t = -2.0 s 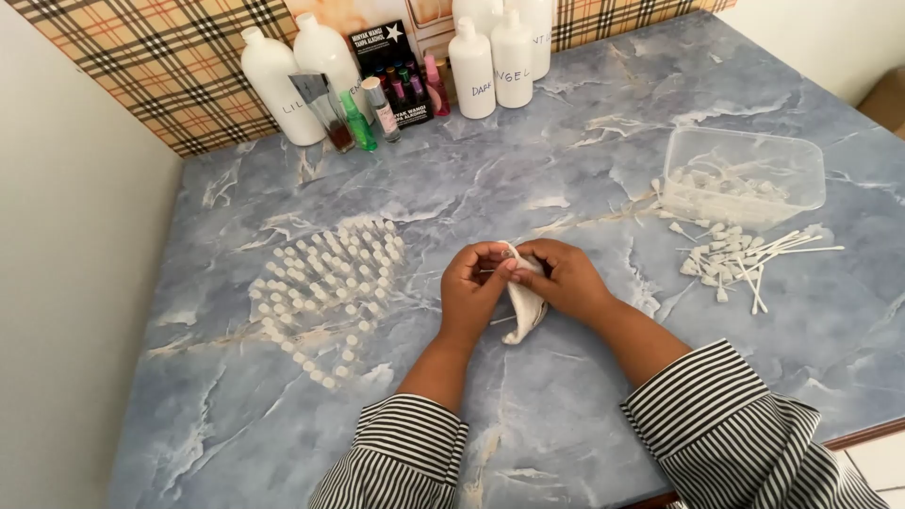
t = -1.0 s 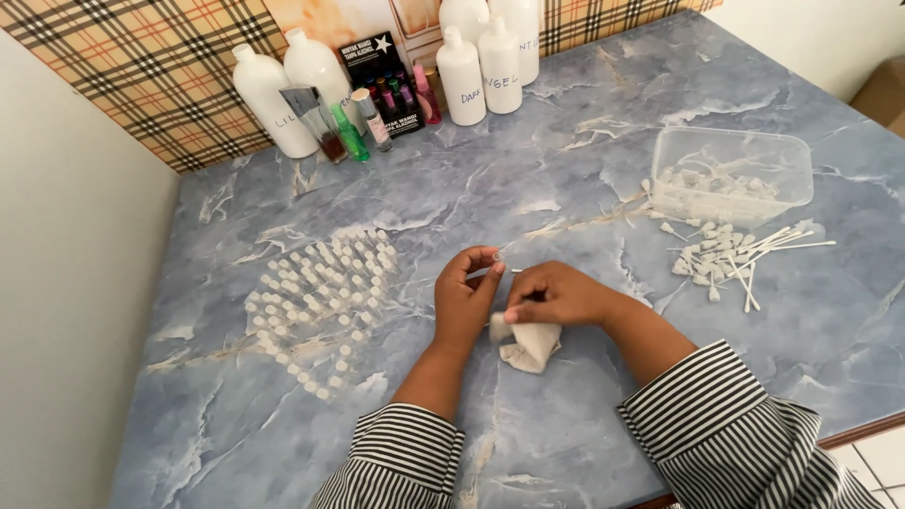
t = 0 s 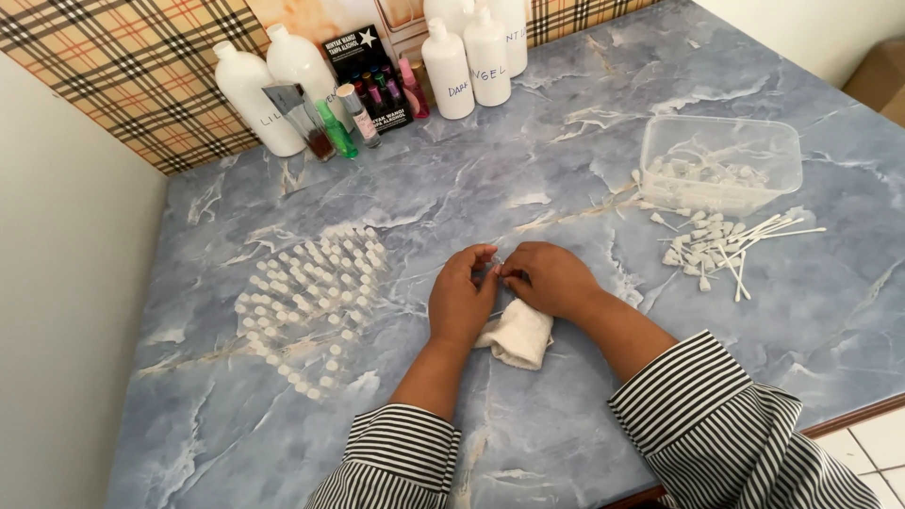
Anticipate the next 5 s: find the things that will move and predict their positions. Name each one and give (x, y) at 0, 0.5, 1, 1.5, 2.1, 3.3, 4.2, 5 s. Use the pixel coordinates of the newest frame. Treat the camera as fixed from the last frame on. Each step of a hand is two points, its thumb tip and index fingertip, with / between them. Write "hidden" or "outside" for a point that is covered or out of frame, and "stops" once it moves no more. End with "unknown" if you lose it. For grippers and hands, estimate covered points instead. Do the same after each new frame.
white spray pump with tube: hidden hidden hidden hidden hidden (497, 282) (470, 277) (479, 278)
left hand: (497, 270)/(491, 251) (498, 273)/(488, 244) (485, 262)/(483, 239) (616, 242)/(619, 212) (629, 234)/(639, 206) (496, 295)/(495, 273) (470, 284)/(470, 265) (481, 287)/(475, 265)
right hand: (509, 280)/(507, 275) (510, 279)/(509, 276) (538, 243)/(541, 240) (656, 213)/(652, 215) (648, 216)/(646, 213) (498, 285)/(494, 262) (535, 267)/(539, 265) (511, 265)/(510, 268)

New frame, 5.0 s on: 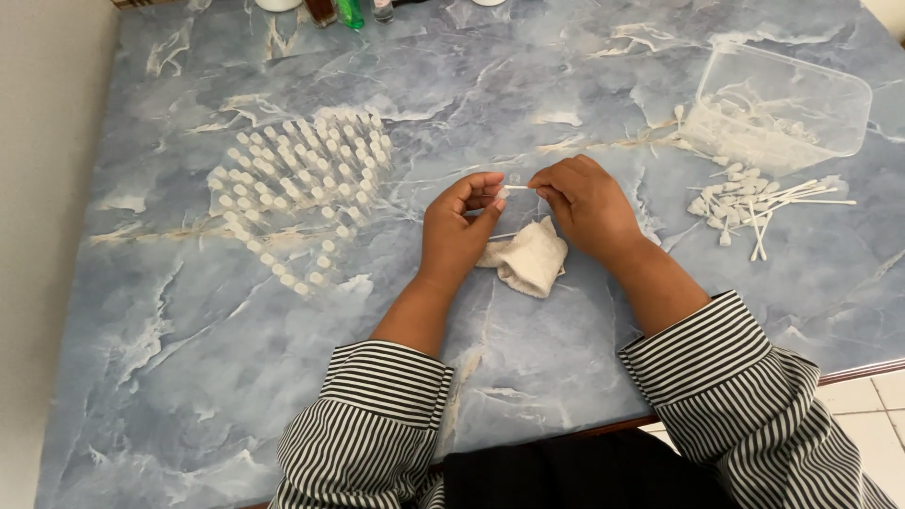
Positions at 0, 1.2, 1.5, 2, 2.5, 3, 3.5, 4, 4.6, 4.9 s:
white cloth: (532, 259) (532, 259) (532, 259) (535, 262) (525, 238) (539, 242) (534, 242) (533, 249) (544, 265) (544, 268)
white cotton swab: (523, 187) (546, 188) (551, 198) (536, 200) stops
left hand: (503, 202)/(500, 177) (497, 198)/(508, 180) (504, 202)/(503, 183) (498, 200)/(499, 182) (513, 217)/(508, 206) (516, 224)/(517, 210) (517, 219)/(514, 204) (521, 225)/(514, 205) (502, 202)/(496, 186) (501, 201)/(495, 188)
right hand: (537, 184)/(535, 187) (561, 186)/(558, 186) (549, 202)/(545, 189) (537, 256)/(536, 244) (529, 225)/(528, 210) (540, 223)/(535, 218) (526, 220)/(520, 212) (530, 227)/(526, 227) (534, 255)/(535, 236) (525, 216)/(526, 185)

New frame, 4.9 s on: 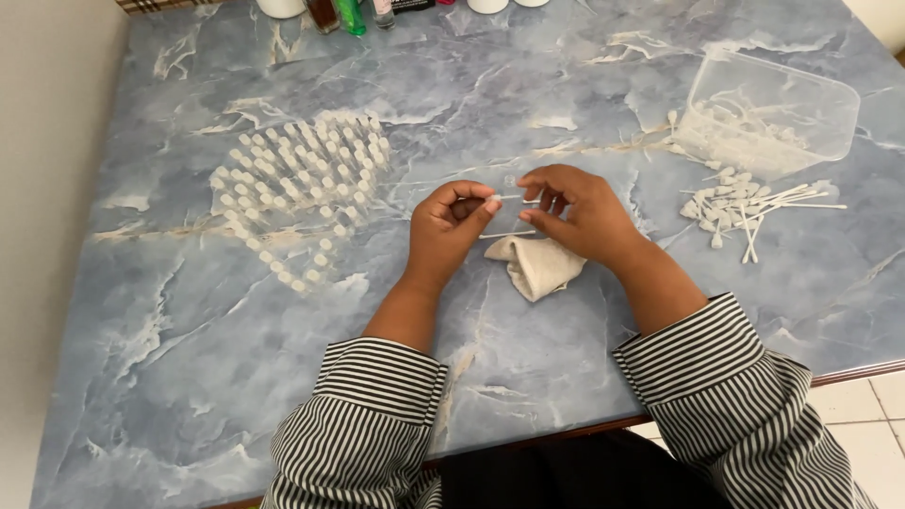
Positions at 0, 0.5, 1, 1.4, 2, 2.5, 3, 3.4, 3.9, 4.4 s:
small clear vial: (509, 182) (509, 182) (516, 198) (518, 201) (515, 204) (509, 188) (508, 186) (516, 190) (514, 198) (518, 197)
white spray pump with tube: (499, 198) (515, 176) (527, 179) (522, 190) (521, 201) (524, 178) (528, 178) (516, 171) (518, 186) (520, 187)
left hand: (496, 202)/(491, 189) (522, 208)/(502, 174) (515, 212)/(515, 192) (515, 214)/(513, 198) (514, 214)/(510, 201) (511, 198)/(500, 174) (508, 195)/(494, 172) (513, 201)/(507, 172) (519, 201)/(508, 184) (517, 206)/(510, 186)
right hand: (520, 218)/(521, 188) (520, 190)/(516, 177) (524, 185)/(524, 166) (525, 193)/(519, 183) (522, 207)/(518, 195) (528, 191)/(528, 167) (531, 186)/(534, 167) (526, 191)/(530, 163) (520, 198)/(523, 179) (517, 198)/(522, 182)

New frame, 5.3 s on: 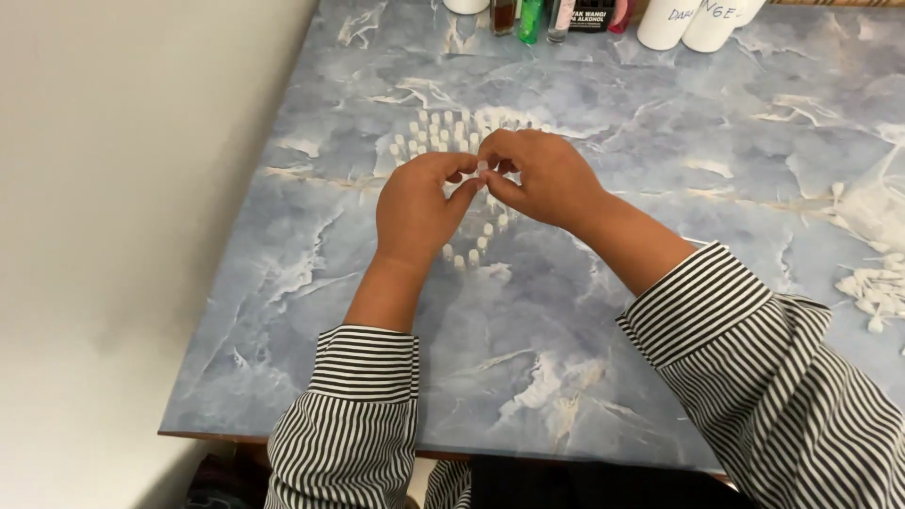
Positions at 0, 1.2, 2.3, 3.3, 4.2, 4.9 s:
small clear vial: (482, 175) (460, 195) hidden hidden hidden hidden
white spray pump with tube: (482, 165) (460, 188) hidden hidden hidden hidden
left hand: (478, 186)/(476, 164) (451, 201)/(453, 187) (605, 254)/(613, 245) (662, 252)/(666, 249) outside outside
right hand: (483, 171)/(489, 163) (466, 194)/(466, 184) (605, 202)/(611, 184) (669, 243)/(666, 237) outside outside

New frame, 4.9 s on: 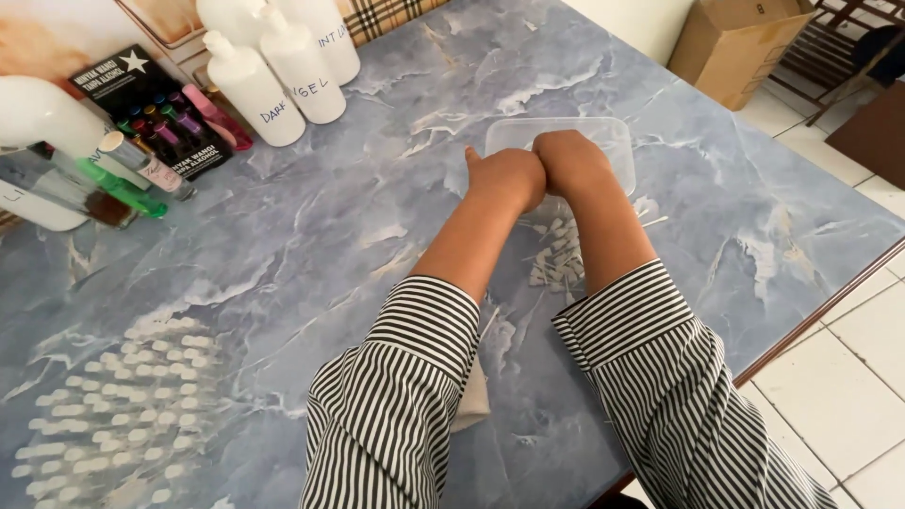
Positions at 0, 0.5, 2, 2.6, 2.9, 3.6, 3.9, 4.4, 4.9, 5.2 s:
small clear vial: hidden hidden hidden (391, 250) (350, 315) (345, 332) (339, 330) (338, 324) stops
left hand: (517, 189)/(528, 184) (518, 190)/(526, 194) (519, 161)/(530, 162) (377, 252)/(380, 233) (336, 321)/(343, 304) (330, 334)/(339, 306) (332, 333)/(334, 302) (338, 336)/(334, 305) stops
right hand: (551, 177)/(543, 170) (552, 181)/(543, 169) (531, 163)/(532, 144) (400, 267)/(371, 232) (373, 332)/(336, 305) (359, 352)/(332, 303) (353, 350)/(332, 306) (352, 341)/(327, 312) stops

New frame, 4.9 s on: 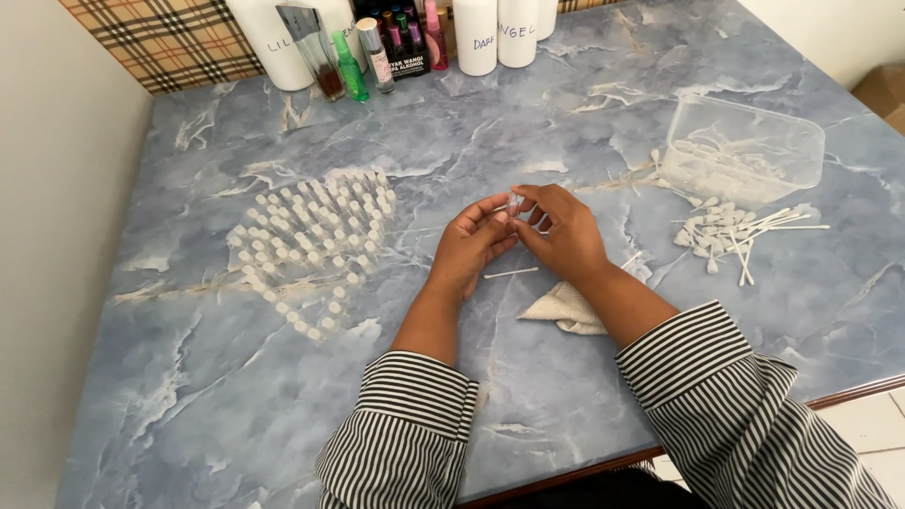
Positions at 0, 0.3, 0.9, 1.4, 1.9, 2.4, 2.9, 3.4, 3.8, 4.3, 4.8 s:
left hand: (507, 217)/(507, 196) (510, 218)/(505, 197) (509, 220)/(498, 195) (507, 223)/(489, 193) (505, 224)/(485, 191) (501, 211)/(490, 193) (502, 220)/(490, 192) (504, 222)/(488, 191) (505, 216)/(493, 191) stops
right hand: (515, 223)/(514, 190) (515, 224)/(515, 191) (515, 224)/(512, 192) (515, 218)/(515, 195) (520, 214)/(520, 202) (521, 209)/(522, 201) (522, 211)/(522, 199) (524, 215)/(524, 206) (525, 216)/(526, 209) (522, 212)/(521, 199) (522, 212)/(520, 199)

